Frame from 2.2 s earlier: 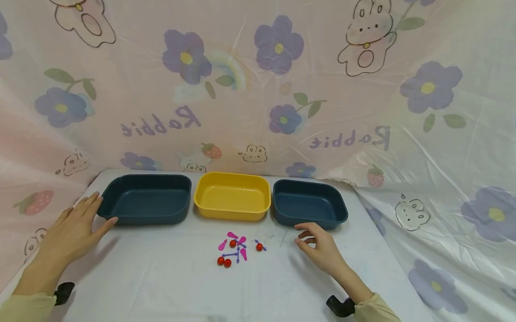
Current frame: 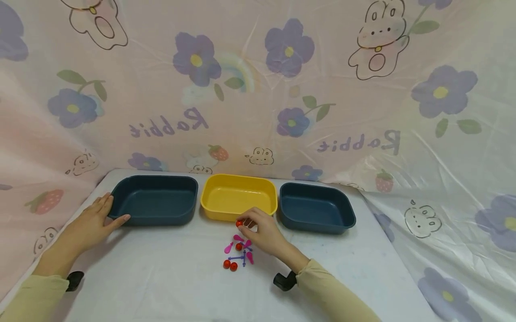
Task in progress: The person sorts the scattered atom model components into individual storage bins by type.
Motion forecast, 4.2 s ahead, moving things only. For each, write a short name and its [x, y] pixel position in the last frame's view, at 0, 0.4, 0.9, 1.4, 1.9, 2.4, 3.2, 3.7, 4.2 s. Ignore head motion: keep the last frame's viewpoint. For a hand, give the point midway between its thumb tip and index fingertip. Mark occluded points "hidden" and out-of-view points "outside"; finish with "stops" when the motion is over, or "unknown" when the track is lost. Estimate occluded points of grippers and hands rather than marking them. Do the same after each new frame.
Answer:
red atom ball: [239, 224] [220, 211] [195, 197] [182, 189] [179, 188] [178, 196] stops
right hand: [240, 227] [220, 213] [195, 200] [181, 194] [178, 192] [185, 191] [226, 208] [236, 238] [234, 250]

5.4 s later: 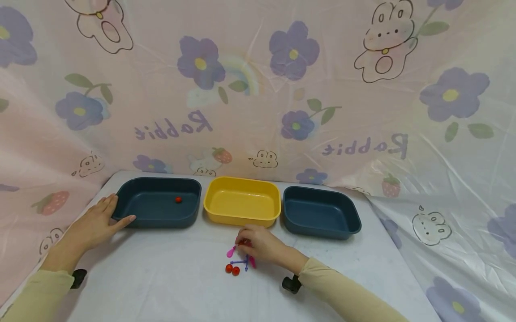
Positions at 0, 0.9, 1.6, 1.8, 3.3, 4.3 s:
red atom ball: [243, 242] [215, 210] [190, 191] [187, 190] [186, 217] [186, 217]
right hand: [238, 250] [214, 211] [188, 192] [187, 191] [194, 192] [223, 224]

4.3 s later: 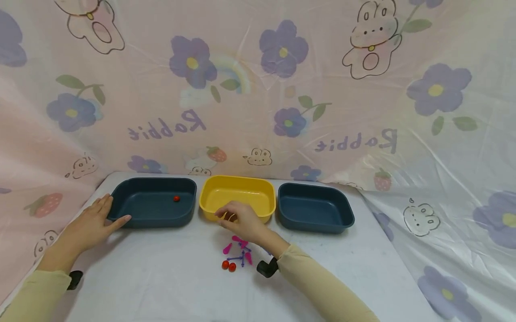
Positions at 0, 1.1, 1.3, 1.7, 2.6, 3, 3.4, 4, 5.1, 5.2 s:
red atom ball: [232, 267] [232, 267] [232, 268] [232, 267] [229, 250] [226, 231] [215, 209] [202, 192] [186, 183] [186, 183]
right hand: [218, 221] [234, 268] [234, 271] [233, 273] [231, 254] [228, 235] [217, 211] [204, 194] [187, 187] [187, 186]

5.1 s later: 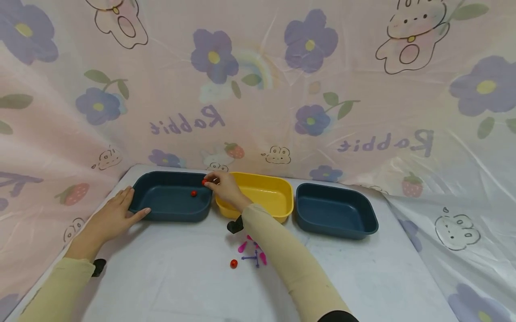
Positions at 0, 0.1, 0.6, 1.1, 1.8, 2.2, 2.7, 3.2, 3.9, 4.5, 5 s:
red atom ball: [204, 182] [204, 181] [196, 190] stops
red atom ball: [234, 263] [234, 263] [234, 263] [234, 263] [234, 263] [234, 263] [234, 263] [234, 266] [234, 268] [232, 264] [227, 249]
right hand: [205, 183] [205, 182] [206, 182] [208, 186] [226, 208] [234, 229] [237, 254] [235, 270] [234, 273] [233, 268] [228, 251]

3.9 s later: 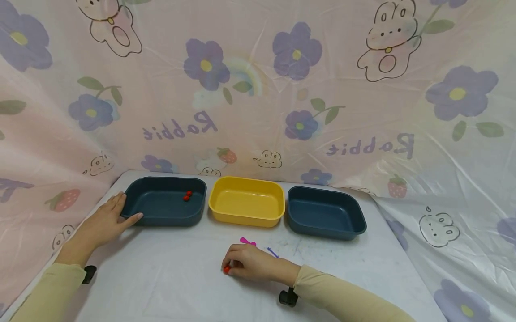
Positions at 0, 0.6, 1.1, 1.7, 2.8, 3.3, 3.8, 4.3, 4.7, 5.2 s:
red atom ball: [227, 268] [224, 264] [220, 249] [210, 226] [195, 188] [197, 183] [195, 203] [195, 203] [195, 203] hidden
right hand: [227, 274] [225, 269] [221, 252] [211, 229] [196, 190] [197, 184] [197, 186] [209, 191] [237, 194] [266, 224]

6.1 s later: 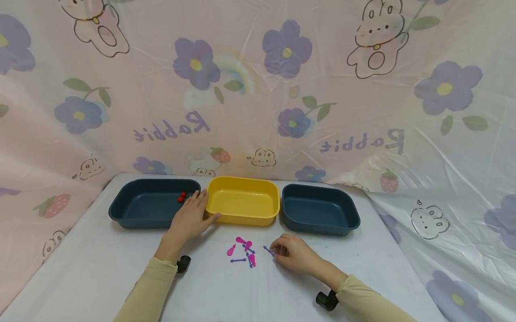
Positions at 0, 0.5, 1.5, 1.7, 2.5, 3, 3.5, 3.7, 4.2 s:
purple bond stick: [268, 250] [268, 251] [267, 243] [264, 236] [252, 192] [248, 185] hidden hidden hidden
right hand: [275, 256] [274, 256] [274, 248] [271, 240] [258, 195] [255, 188] [255, 188] [256, 190] [260, 219]

